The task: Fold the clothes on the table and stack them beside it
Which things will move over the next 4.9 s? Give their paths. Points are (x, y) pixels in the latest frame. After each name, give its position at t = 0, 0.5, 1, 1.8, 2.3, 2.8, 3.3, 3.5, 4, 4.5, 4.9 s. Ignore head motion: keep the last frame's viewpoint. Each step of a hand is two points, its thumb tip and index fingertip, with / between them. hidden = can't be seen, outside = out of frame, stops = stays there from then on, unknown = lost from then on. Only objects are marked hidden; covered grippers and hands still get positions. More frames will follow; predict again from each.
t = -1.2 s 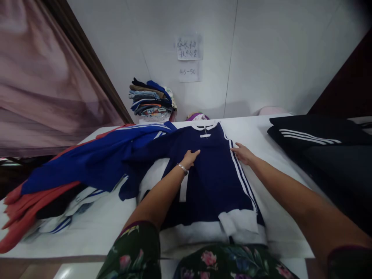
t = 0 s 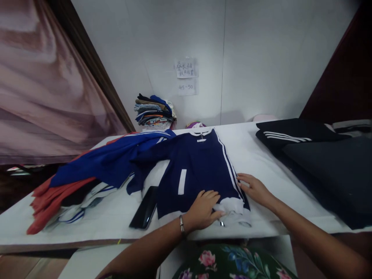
left hand: (225, 214)/(223, 198) (219, 174)/(212, 164) (218, 174)/(212, 164) (218, 174)/(213, 164) (218, 174)/(212, 164) (203, 151)/(202, 148) (202, 151)/(199, 148) (209, 157)/(206, 152) (219, 168)/(215, 161) (227, 184)/(224, 173) (224, 190)/(223, 177)
right hand: (238, 184)/(233, 179) (209, 148)/(210, 139) (213, 136)/(214, 137) (215, 138)/(217, 134) (220, 155)/(222, 150) (222, 186)/(222, 176) (221, 205)/(216, 186) (222, 204)/(217, 187) (244, 197)/(241, 184) (247, 199)/(242, 191) (220, 184)/(219, 173)

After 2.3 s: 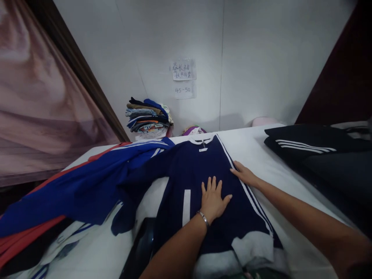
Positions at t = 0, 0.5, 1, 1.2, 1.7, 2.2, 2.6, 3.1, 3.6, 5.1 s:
navy jacket with white stripes: (208, 190) (208, 193) (215, 194) (215, 194) (215, 194) (214, 196) (210, 195) (211, 195) (210, 195) (210, 200)
left hand: (231, 196)/(221, 181) (209, 165)/(206, 160) (207, 164)/(203, 160) (217, 173)/(211, 165) (231, 188)/(224, 177) (246, 212)/(239, 194) (244, 221)/(238, 200) (171, 202)/(168, 198) (130, 208)/(115, 206) (211, 224)/(205, 208)
right hand: (230, 169)/(230, 162) (243, 218)/(236, 199) (246, 252)/(233, 216) (248, 252)/(234, 218) (273, 233)/(262, 210) (279, 238)/(266, 221) (237, 214)/(232, 195) (231, 211)/(228, 194) (229, 218)/(225, 200) (234, 195)/(231, 186)

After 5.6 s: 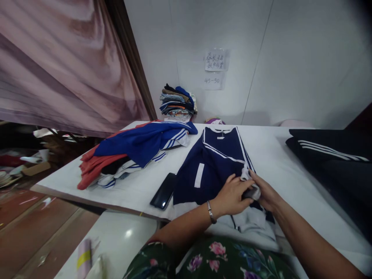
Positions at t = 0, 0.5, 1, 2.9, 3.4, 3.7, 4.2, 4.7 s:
navy jacket with white stripes: (220, 170) (221, 169) (223, 168) (231, 169) stops
left hand: (250, 200)/(257, 184) (186, 173)/(184, 164) (204, 169)/(204, 169) (211, 145)/(218, 151) (217, 141)/(221, 146) (217, 141)/(217, 140) (218, 151)/(217, 151) (217, 171)/(217, 165)
right hand: (247, 173)/(242, 168) (250, 102)/(248, 97) (254, 74)/(253, 71) (236, 170)/(223, 156) (227, 188)/(217, 178) (220, 187)/(211, 182) (219, 202)/(211, 188) (238, 208)/(223, 196)

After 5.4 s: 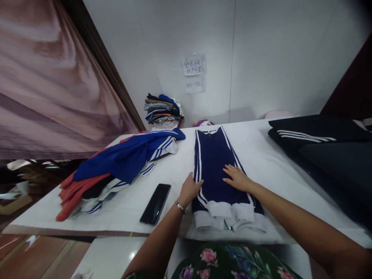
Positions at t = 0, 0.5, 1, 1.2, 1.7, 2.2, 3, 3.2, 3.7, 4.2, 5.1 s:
navy jacket with white stripes: (218, 170) (220, 170) (213, 176) (210, 178) (208, 181) (212, 172) (226, 173) (234, 174) (237, 175) stops
left hand: (203, 180)/(196, 173) (209, 189)/(203, 174) (191, 188)/(197, 172) (181, 189)/(189, 172) (179, 189)/(189, 173) (172, 157)/(181, 149) (205, 170)/(203, 162) (210, 175)/(209, 166) (198, 182)/(196, 174) (187, 186)/(188, 176) (178, 176)/(183, 172)
right hand: (223, 178)/(222, 169) (230, 158)/(239, 152) (234, 174)/(236, 175) (230, 180)/(230, 180) (237, 146)/(237, 147) (264, 172)/(269, 171) (301, 178)/(305, 175) (318, 188)/(322, 185) (323, 180)/(323, 181) unknown

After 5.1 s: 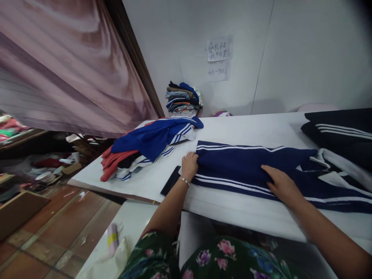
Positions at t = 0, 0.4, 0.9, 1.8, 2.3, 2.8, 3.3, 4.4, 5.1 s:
navy jacket with white stripes: (256, 169) (255, 169) (253, 169) (236, 171) (245, 170) (231, 164) (238, 166) (235, 164) (236, 164)
left hand: (195, 160)/(200, 158) (194, 162)/(199, 158) (195, 163)/(186, 155) (183, 150)/(183, 148) (185, 158)/(193, 154) (182, 157)/(189, 151) (201, 169)/(207, 163) (218, 180)/(219, 174) (214, 175)/(219, 177)
right hand: (269, 180)/(261, 166) (272, 179)/(262, 170) (268, 181)/(264, 169) (257, 179)/(249, 169) (255, 178)/(248, 166) (278, 186)/(276, 176) (316, 209)/(302, 191) (304, 190)/(301, 182) (302, 182)/(299, 177)

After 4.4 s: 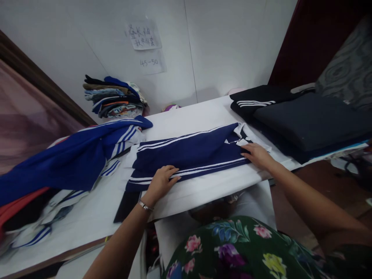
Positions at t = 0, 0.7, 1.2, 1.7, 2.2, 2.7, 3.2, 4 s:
left hand: (179, 176)/(179, 170) (174, 173)/(180, 172) (178, 176)/(180, 172) (175, 173)/(178, 174) (170, 146)/(169, 142) (168, 146)/(167, 141) (169, 145)/(168, 143) (161, 147)/(165, 142)
right hand: (241, 153)/(239, 148) (239, 147)/(237, 145) (233, 147)/(232, 144) (227, 144)/(228, 146) (226, 144)/(228, 146) (229, 124)/(226, 123) (229, 130)/(228, 129) (230, 130)/(229, 131)

